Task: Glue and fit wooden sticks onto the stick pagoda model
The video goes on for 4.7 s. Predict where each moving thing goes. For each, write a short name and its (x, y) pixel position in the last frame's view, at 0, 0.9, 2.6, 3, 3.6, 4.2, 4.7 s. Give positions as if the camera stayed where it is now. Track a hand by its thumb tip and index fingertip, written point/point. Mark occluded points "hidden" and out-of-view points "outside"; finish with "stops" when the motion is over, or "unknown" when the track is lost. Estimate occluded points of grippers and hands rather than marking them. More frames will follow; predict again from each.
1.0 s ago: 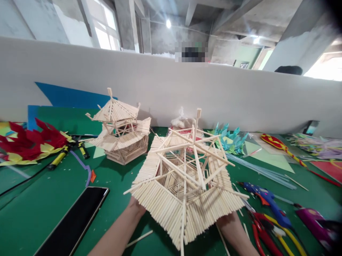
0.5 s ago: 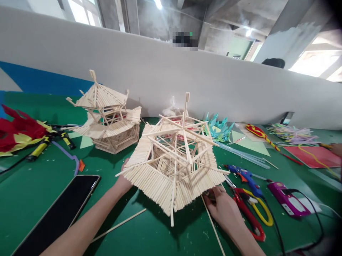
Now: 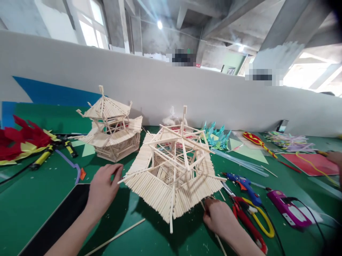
long wooden stick: (217, 236) hidden hidden (267, 163) (244, 129) (198, 110) (205, 110)

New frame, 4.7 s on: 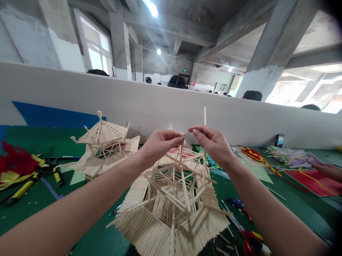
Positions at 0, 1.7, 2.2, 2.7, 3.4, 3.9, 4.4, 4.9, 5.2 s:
long wooden stick: (205, 146) hidden hidden (250, 212) (212, 226) (193, 205) (191, 201) (187, 201) (187, 201)

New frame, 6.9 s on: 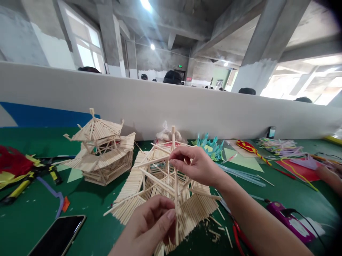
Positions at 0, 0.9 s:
left hand: (178, 210)/(177, 213) (183, 198)/(185, 209)

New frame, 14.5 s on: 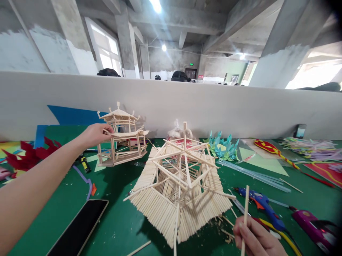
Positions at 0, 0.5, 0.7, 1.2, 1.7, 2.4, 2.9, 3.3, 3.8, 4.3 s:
small finished stick pagoda: (122, 139) (118, 143) (118, 142) (122, 141) (119, 145) (120, 147) stops
long wooden stick: hidden hidden hidden (209, 202) (201, 203) (200, 202) (200, 203) (202, 204) (217, 203) (232, 194)
left hand: (115, 135)/(113, 134) (108, 147)/(107, 146) (110, 145)/(108, 144) (117, 142)/(115, 140) (109, 152)/(110, 150) (109, 158)/(112, 153) (108, 158)/(111, 155) (111, 162)/(115, 157) (109, 174)/(111, 166) (184, 191)/(192, 182)

